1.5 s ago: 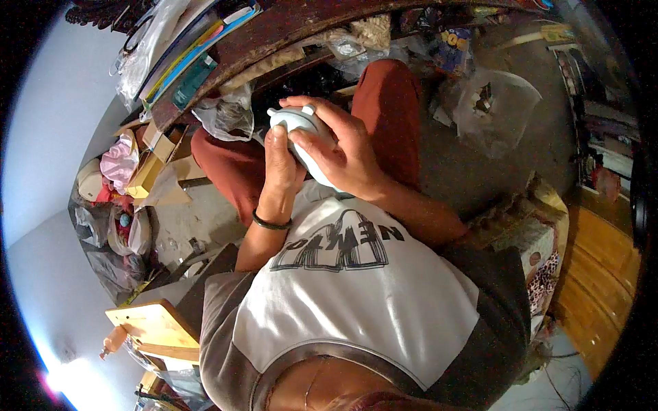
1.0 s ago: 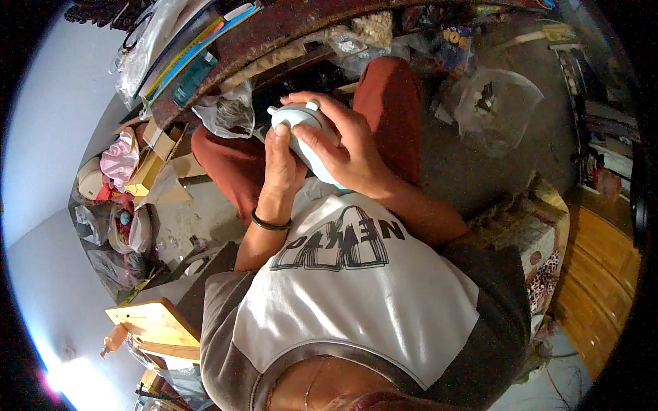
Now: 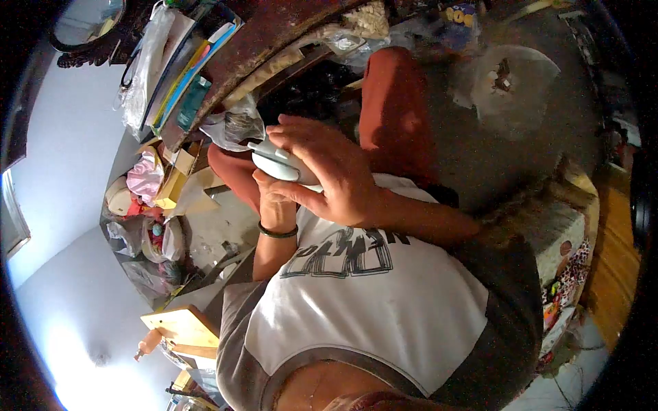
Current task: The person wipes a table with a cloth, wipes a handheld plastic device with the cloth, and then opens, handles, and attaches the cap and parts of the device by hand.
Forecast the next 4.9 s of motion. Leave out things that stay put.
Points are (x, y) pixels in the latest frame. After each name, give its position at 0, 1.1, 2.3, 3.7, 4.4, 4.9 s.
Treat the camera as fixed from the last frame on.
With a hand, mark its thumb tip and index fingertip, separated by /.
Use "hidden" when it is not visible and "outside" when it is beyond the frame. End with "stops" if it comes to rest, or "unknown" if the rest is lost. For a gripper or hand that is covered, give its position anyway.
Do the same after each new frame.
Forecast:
light blue plastic device body: (293, 167) (390, 106) (367, 133) (360, 135) (360, 135) (366, 142)
light blue plastic cap: (273, 165) (401, 95) (383, 97) (368, 91) (365, 95) (372, 100)
left hand: (256, 167)/(249, 128) (410, 109)/(386, 87) (359, 103)/(374, 87) (337, 86)/(380, 90) (336, 87)/(382, 94) (380, 115)/(374, 89)
right hand: (279, 184)/(276, 135) (418, 90)/(402, 66) (399, 95)/(381, 63) (370, 101)/(367, 67) (371, 111)/(362, 73) (383, 111)/(369, 79)

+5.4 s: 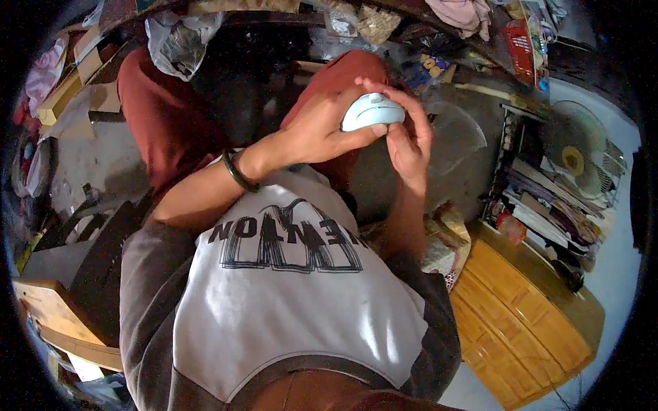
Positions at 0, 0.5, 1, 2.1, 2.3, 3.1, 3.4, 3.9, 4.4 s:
light blue plastic device body: (358, 115) (356, 121) (358, 125) (344, 153) (347, 152) (351, 127) (356, 133) (358, 144) (372, 134)
light blue plastic cap: (376, 116) (375, 120) (376, 123) (375, 123) (377, 122) (367, 125) (371, 133) (373, 143) (384, 130)
left hand: (381, 132)/(375, 105) (379, 137)/(368, 112) (377, 138)/(372, 116) (368, 125)/(366, 128) (369, 123)/(369, 124) (370, 142)/(359, 119) (371, 151)/(360, 118) (376, 167)/(357, 125) (385, 150)/(368, 116)
right hand: (389, 123)/(385, 93) (382, 130)/(390, 98) (385, 134)/(398, 107) (380, 134)/(393, 115) (380, 134)/(395, 114) (384, 136)/(380, 107) (384, 140)/(382, 104) (386, 151)/(382, 123) (400, 103)/(385, 110)

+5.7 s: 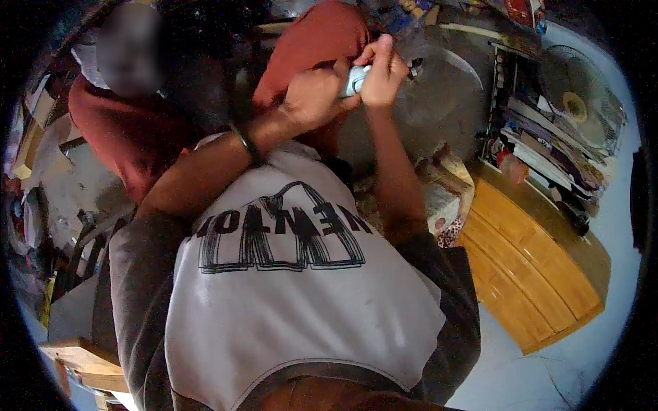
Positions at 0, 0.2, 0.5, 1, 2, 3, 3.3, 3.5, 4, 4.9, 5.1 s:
light blue plastic device body: (350, 84) (344, 88) (341, 78) (320, 99) (302, 129) (301, 128) (301, 128) (301, 130) (307, 129) (363, 107) (375, 124)
light blue plastic cap: (361, 84) (358, 86) (355, 77) (397, 53) (370, 66) (385, 60) (360, 62) (360, 61) (365, 62) (402, 96) (410, 116)
left hand: (356, 97)/(339, 70) (354, 99)/(336, 72) (355, 90)/(341, 60) (405, 55)/(386, 49) (351, 110)/(354, 60) (351, 92)/(351, 58) (353, 95)/(352, 58) (351, 94)/(349, 54) (358, 104)/(342, 50) (388, 147)/(362, 67) (392, 167)/(373, 76)
right hand: (388, 37)/(362, 59) (389, 45)/(361, 56) (396, 34)/(358, 44) (377, 69)/(422, 12) (365, 71)/(361, 38) (397, 62)/(404, 39) (371, 71)/(380, 41) (371, 70)/(382, 41) (377, 73)/(388, 42) (380, 97)/(403, 39) (397, 140)/(405, 63)

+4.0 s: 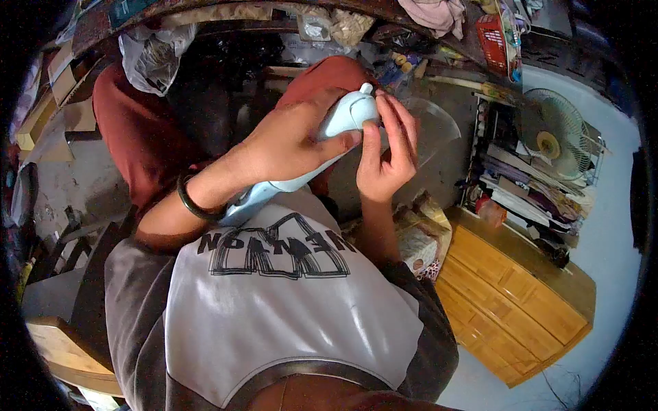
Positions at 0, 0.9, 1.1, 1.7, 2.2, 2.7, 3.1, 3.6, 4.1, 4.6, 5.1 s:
light blue plastic device body: (317, 157) (361, 143) (369, 155) (312, 147) (339, 43) (382, 57) (376, 78) (375, 79) (374, 77) (369, 71) (373, 75)
light blue plastic cap: (364, 111) (389, 136) (394, 151) (378, 135) (365, 132) (379, 137) (406, 148) (421, 125) (407, 132) (376, 140) (376, 145)
left hand: (358, 141)/(348, 100) (378, 170)/(364, 114) (380, 185)/(371, 121) (335, 176)/(343, 129) (372, 76)/(358, 38) (397, 21)/(409, 54) (385, 35)/(400, 69) (382, 40)/(395, 65) (373, 31)/(396, 71) (364, 29)/(393, 71) (386, 38)/(395, 79)
right hand: (372, 119)/(382, 97) (373, 137)/(393, 95) (384, 168)/(393, 113) (367, 140)/(363, 112) (400, 105)/(358, 86) (385, 149)/(406, 114) (424, 150)/(426, 132) (431, 127)/(444, 113) (426, 138)/(435, 122) (381, 159)/(392, 147) (367, 161)/(387, 144)

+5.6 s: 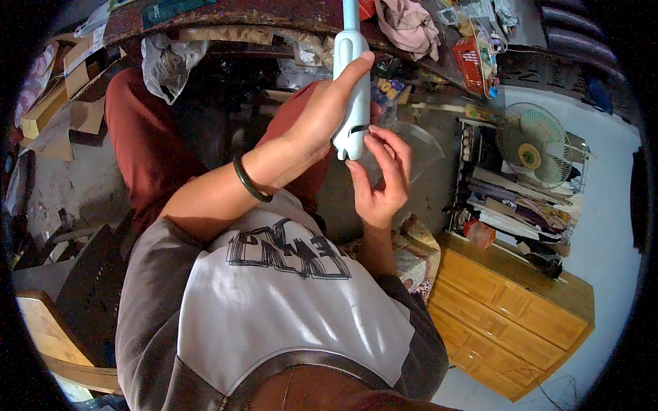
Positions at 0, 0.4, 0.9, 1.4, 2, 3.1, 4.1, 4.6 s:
light blue plastic device body: (356, 87) (360, 93) (363, 97) (363, 99) (357, 100) (354, 103) (351, 65) (344, 58)
light blue plastic cap: (356, 144) (360, 148) (361, 152) (359, 150) (353, 150) (354, 150) (371, 134) (374, 135)
left hand: (366, 60)/(371, 87) (371, 64)/(376, 95) (374, 65)/(380, 96) (375, 71)/(381, 103) (368, 68)/(378, 99) (362, 68)/(373, 98) (324, 34)/(389, 66) (318, 39)/(377, 55)
right hand: (346, 160)/(367, 138) (347, 164)/(370, 140) (351, 168)/(373, 143) (347, 167)/(372, 142) (343, 170)/(364, 140) (353, 161)/(364, 136) (361, 153)/(389, 124) (340, 149)/(405, 104)

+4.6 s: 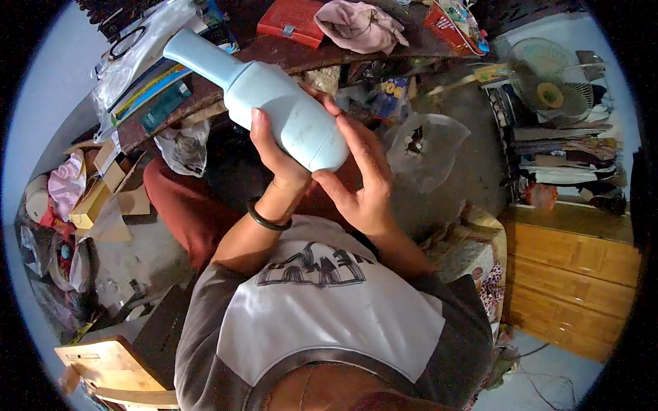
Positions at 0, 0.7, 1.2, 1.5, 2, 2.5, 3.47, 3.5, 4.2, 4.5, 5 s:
light blue plastic device body: (276, 108) (275, 113) (270, 129) (285, 107) (311, 88) (337, 89) (349, 160) (348, 159) (345, 155) (340, 152) (338, 153)
light blue plastic cap: (330, 155) (338, 152) (341, 163) (350, 147) (373, 125) (392, 116) (350, 132) (354, 128) (406, 119) (395, 131) (389, 134)
left hand: (244, 110)/(307, 87) (262, 128)/(316, 92) (279, 149)/(323, 105) (331, 140)/(322, 102) (350, 148)/(338, 113) (344, 153)/(332, 140) (361, 161)/(350, 141) (361, 158)/(350, 141) (359, 153)/(352, 128) (352, 148)/(345, 124) (354, 147)/(344, 122)
right hand: (312, 177)/(345, 116) (342, 148)/(340, 115) (332, 154)/(336, 136) (345, 137)/(347, 122) (367, 138)/(380, 102) (384, 128)/(394, 94) (374, 147)/(370, 113) (378, 142)/(375, 109) (418, 139)/(426, 122) (404, 151)/(406, 142) (399, 152)/(399, 145)

